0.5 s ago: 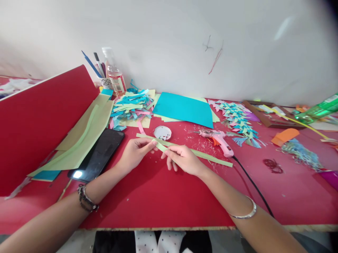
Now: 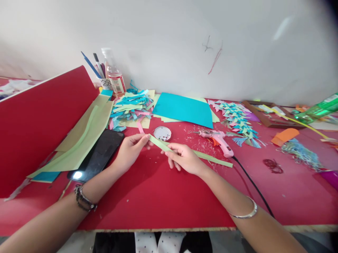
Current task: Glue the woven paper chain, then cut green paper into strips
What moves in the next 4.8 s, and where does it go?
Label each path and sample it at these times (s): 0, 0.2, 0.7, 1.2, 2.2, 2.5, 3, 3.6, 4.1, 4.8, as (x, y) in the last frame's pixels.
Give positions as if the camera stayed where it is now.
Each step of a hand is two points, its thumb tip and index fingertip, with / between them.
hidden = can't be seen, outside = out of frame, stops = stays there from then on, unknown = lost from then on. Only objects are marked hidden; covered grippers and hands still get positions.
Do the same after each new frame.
folded light green paper strip: (163, 146) (160, 143) (160, 131) (163, 133) (123, 151) stops
long light green paper strip: (198, 154) (198, 154) (198, 154) (198, 154) (198, 154) (198, 154) (180, 144) (159, 133) (167, 146) (157, 145)
long light green paper strip: hidden hidden hidden (173, 147) (173, 147) (173, 147) (182, 147) (176, 164) stops
left hand: (150, 136)/(152, 145) (141, 131)/(145, 138) (134, 126)/(137, 135) (126, 119)/(131, 118) (128, 140)/(125, 146) (128, 139)/(127, 134) (163, 145)/(163, 144) (152, 116)/(149, 129) (159, 130)/(156, 139) (167, 150)/(172, 138)
right hand: (165, 152)/(162, 154) (167, 150)/(164, 151) (183, 133)/(180, 144) (192, 132)/(191, 145) (178, 152)/(177, 146) (179, 149)/(178, 148) (176, 138)/(175, 139) (178, 134)/(177, 128) (173, 149)/(167, 156) (177, 137)/(178, 143)

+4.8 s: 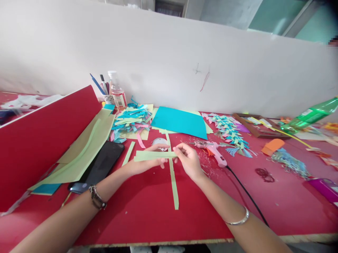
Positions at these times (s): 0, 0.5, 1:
long light green paper strip: (156, 155) (156, 155) (162, 151)
left hand: (165, 161)/(169, 150) (164, 153)/(164, 157) (156, 142)/(156, 146)
right hand: (174, 148)/(175, 153) (165, 160)/(162, 163) (166, 158)/(165, 164)

